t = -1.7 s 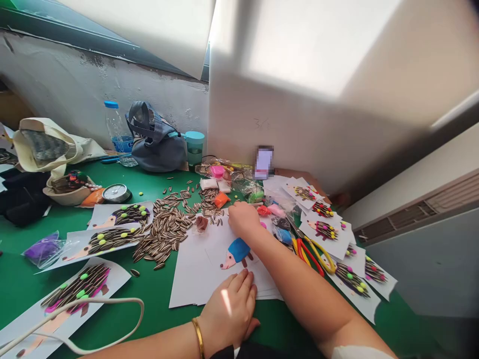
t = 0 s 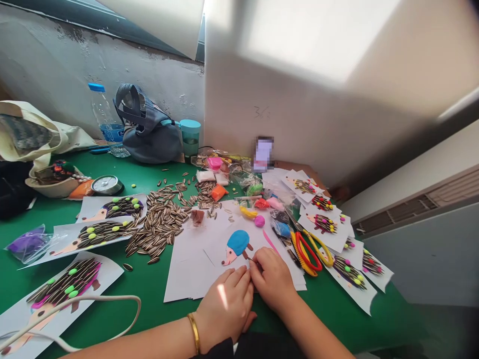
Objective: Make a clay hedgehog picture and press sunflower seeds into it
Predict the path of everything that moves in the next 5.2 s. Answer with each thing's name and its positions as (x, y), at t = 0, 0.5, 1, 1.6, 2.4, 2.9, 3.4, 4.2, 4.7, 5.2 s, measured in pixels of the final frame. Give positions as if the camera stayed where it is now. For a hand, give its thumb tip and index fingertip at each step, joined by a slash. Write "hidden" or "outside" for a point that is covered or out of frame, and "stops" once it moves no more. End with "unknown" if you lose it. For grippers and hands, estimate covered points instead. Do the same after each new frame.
single sunflower seed: (250, 260) (249, 259) (250, 279) (252, 255) (249, 257) (250, 257) (252, 255) (253, 249) (255, 247) (259, 245)
left hand: (256, 314)/(254, 282) (254, 310)/(255, 282) (244, 277)/(250, 281) (252, 298)/(256, 292) (253, 303)/(254, 284) stops
right hand: (254, 261)/(255, 268) (255, 261)/(248, 262) (256, 278)/(248, 279) (260, 257)/(256, 259) (255, 259)/(253, 265) (255, 258)/(254, 265) (258, 257)/(255, 262) (258, 249)/(257, 255) (260, 249)/(259, 255) (263, 247)/(261, 252)

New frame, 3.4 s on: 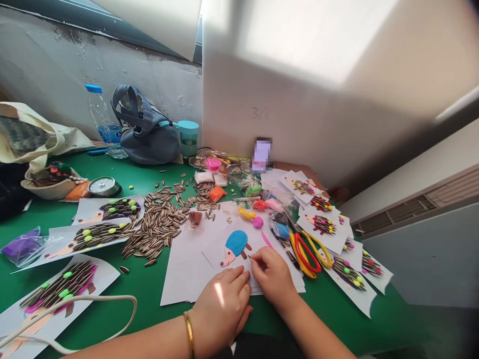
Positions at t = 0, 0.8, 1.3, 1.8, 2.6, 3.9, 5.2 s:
single sunflower seed: (250, 257) (252, 251) (254, 249) (257, 247) (257, 243) hidden hidden
small clear bag of black clay: (279, 217) (279, 217) (279, 217) (279, 217) (279, 217) (252, 242) (241, 255)
left hand: (249, 306)/(252, 288) (250, 306)/(252, 289) (249, 306)/(252, 289) (250, 306)/(253, 288) (251, 306)/(251, 282) (239, 259)/(240, 252) (237, 251)/(235, 257)
right hand: (256, 259)/(254, 264) (257, 251)/(255, 258) (259, 251)/(257, 257) (261, 249)/(260, 254) (262, 245)/(258, 245) (263, 244)/(258, 240) (249, 261)/(246, 261)

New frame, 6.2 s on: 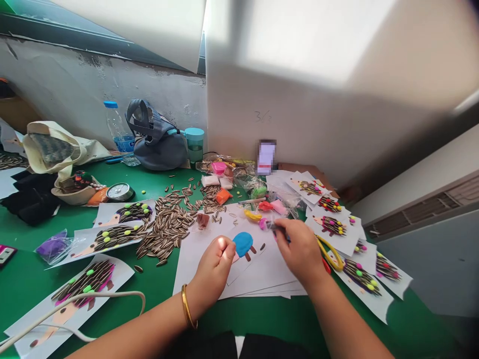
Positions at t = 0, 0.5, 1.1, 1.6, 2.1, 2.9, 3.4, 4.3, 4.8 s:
left hand: (234, 243)/(233, 257) (242, 250)/(241, 262) (254, 262)/(250, 273) (252, 257)/(246, 269) (249, 254)/(243, 263) (247, 253)/(245, 265) (251, 257)/(252, 267) (246, 255)/(244, 263) (247, 263)/(244, 266)
right hand: (278, 230)/(274, 224) (264, 243)/(257, 234) (248, 268)/(247, 267) (248, 267)/(248, 263) (254, 260)/(250, 255) (250, 263)/(246, 259) (249, 262)/(245, 258) (256, 257)/(248, 254) (269, 251)/(260, 245)

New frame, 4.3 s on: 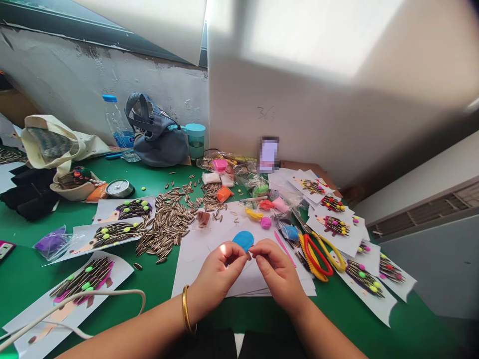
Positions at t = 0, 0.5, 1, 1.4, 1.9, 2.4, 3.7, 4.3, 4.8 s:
left hand: (248, 255)/(246, 263) (249, 263)/(246, 266) (258, 293)/(258, 295) (257, 290)/(256, 293) (253, 277)/(254, 283) (254, 266)/(251, 277) (253, 303)/(263, 288) (253, 306)/(260, 291) (255, 309)/(259, 292)
right hand: (258, 258)/(250, 254) (271, 251)/(262, 244) (277, 241)/(272, 241) (268, 249)/(259, 241) (266, 242)/(253, 230) (251, 270)/(247, 267) (263, 243)/(261, 245) (265, 255)/(260, 247) (263, 255)/(259, 249)

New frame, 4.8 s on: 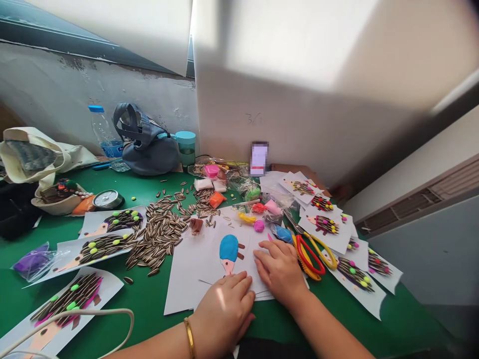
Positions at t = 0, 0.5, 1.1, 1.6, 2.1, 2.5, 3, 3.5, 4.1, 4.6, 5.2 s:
right hand: (257, 259)/(253, 254) (257, 257)/(253, 253) (257, 257)/(253, 253) (258, 256)/(253, 254) (258, 256)/(254, 255) (259, 256)/(255, 256) (259, 255)/(254, 255) (258, 256)/(254, 254) (260, 256)/(255, 256) (259, 256)/(255, 257) (266, 255)/(256, 252)

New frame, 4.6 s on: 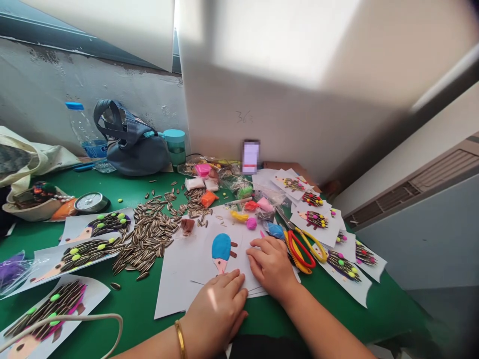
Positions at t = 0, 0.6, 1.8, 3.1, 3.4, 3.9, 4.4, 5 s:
right hand: (252, 254)/(247, 256) (258, 253)/(248, 251) (259, 255)/(249, 254) (258, 260)/(245, 248) (259, 261)/(246, 256) (261, 258)/(247, 247) (256, 253)/(240, 244) (250, 252)/(234, 245)

